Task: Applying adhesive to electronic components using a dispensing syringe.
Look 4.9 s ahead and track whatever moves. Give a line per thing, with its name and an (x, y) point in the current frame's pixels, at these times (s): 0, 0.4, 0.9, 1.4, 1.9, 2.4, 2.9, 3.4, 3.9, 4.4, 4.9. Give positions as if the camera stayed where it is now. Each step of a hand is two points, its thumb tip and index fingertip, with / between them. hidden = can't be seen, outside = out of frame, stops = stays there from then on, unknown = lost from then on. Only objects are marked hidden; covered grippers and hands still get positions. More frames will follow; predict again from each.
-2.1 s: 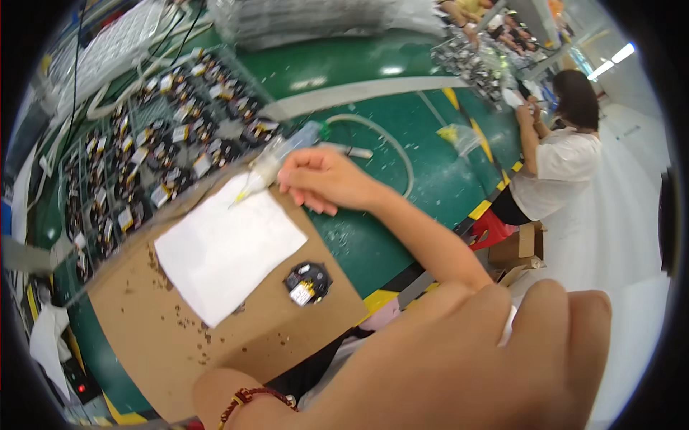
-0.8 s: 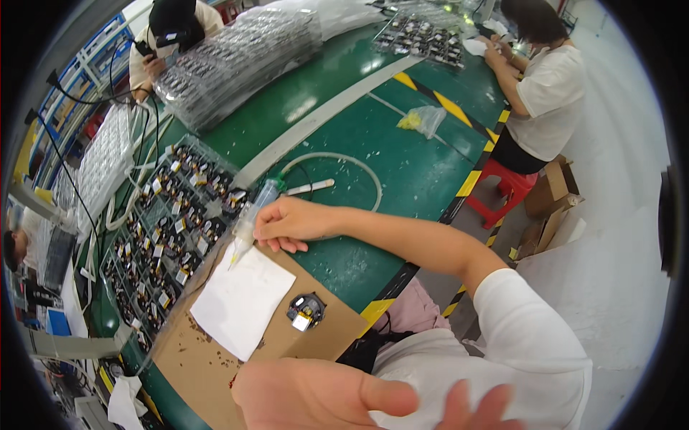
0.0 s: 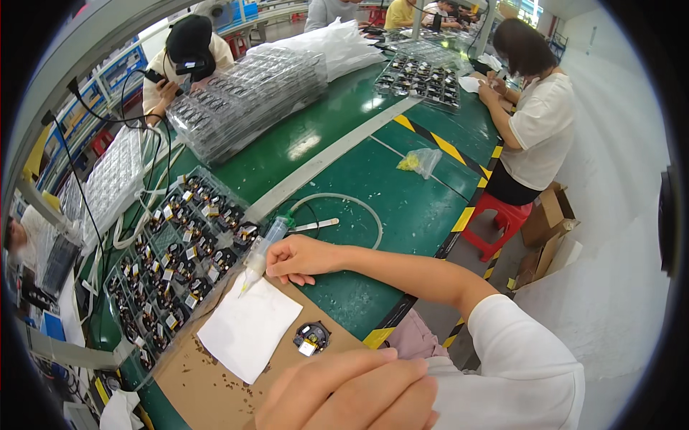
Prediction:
left hand: (463, 393)/(455, 373) (415, 406)/(411, 382) (417, 418)/(444, 390) (445, 417)/(461, 381) (348, 411)/(279, 334) (435, 408)/(327, 310) outside/(239, 384) (256, 372)/(236, 275) (266, 327)/(233, 215) (281, 349)/(246, 240) (369, 406)/(350, 318)

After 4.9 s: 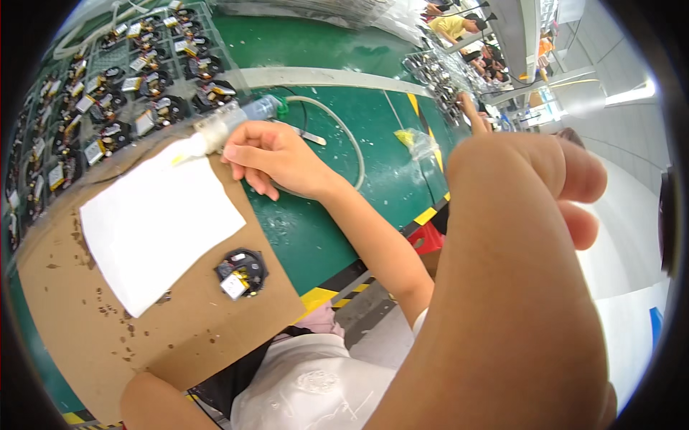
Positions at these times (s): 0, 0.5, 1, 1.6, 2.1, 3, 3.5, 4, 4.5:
left hand: (559, 385)/(584, 272) (561, 385)/(590, 310) (521, 410)/(548, 360) outside/(512, 427) outside (547, 375)/(538, 363) (414, 325)/(438, 308) (379, 264)/(400, 250) (374, 244)/(392, 233)
right hand: (229, 151)/(230, 160) (229, 154)/(229, 160) (230, 147)/(229, 158) (237, 146)/(233, 158) (236, 146)/(234, 158) (230, 157)/(229, 165) (222, 161)/(221, 168) (219, 162)/(220, 170) (223, 158)/(224, 168)

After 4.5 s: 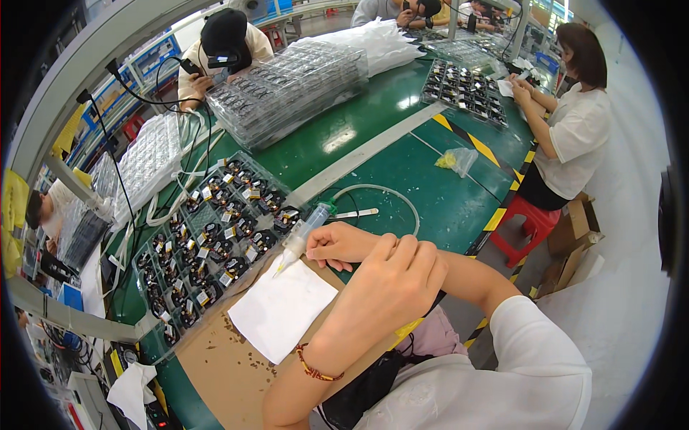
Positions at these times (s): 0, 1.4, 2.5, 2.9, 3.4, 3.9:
left hand: (413, 277)/(420, 265) (450, 289)/(480, 250) (455, 314)/(477, 269) (457, 322)/(481, 278) (459, 322)/(485, 280) (462, 320)/(487, 278)

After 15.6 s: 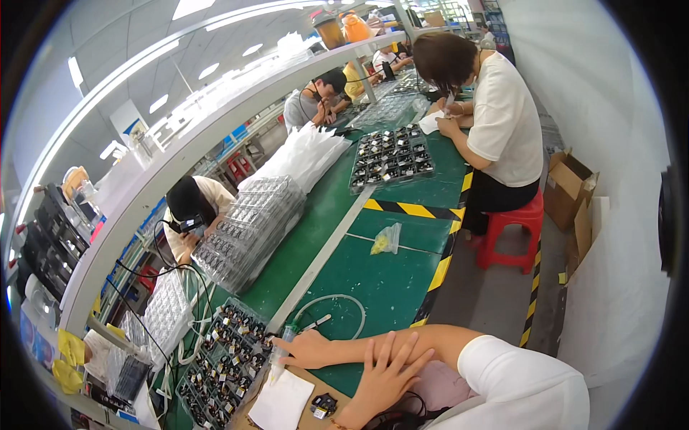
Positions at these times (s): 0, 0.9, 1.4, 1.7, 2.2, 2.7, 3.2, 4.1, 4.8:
adhesive dispensing syringe: (282, 350) (281, 328) (292, 338) (281, 343) (288, 359) (285, 369) (293, 361) (302, 360) (311, 359)
round black component with battery: (324, 405) (324, 405) (324, 405) (324, 405) (332, 416) (338, 420) (329, 420) (314, 421) (314, 420)
left hand: (418, 379)/(432, 350) outside (333, 419)/(315, 393) (337, 423)/(322, 398) (343, 423)/(327, 403) outside/(334, 417) outside/(322, 426) outside/(317, 409) (336, 429)/(315, 410)
right hand: (280, 361)/(275, 342) (271, 342)/(285, 318) (286, 347)/(301, 328) (284, 362)/(290, 339) (287, 376)/(279, 373) (289, 387)/(269, 381) (286, 380)/(270, 367) (295, 379)/(280, 365) (305, 382)/(286, 359)

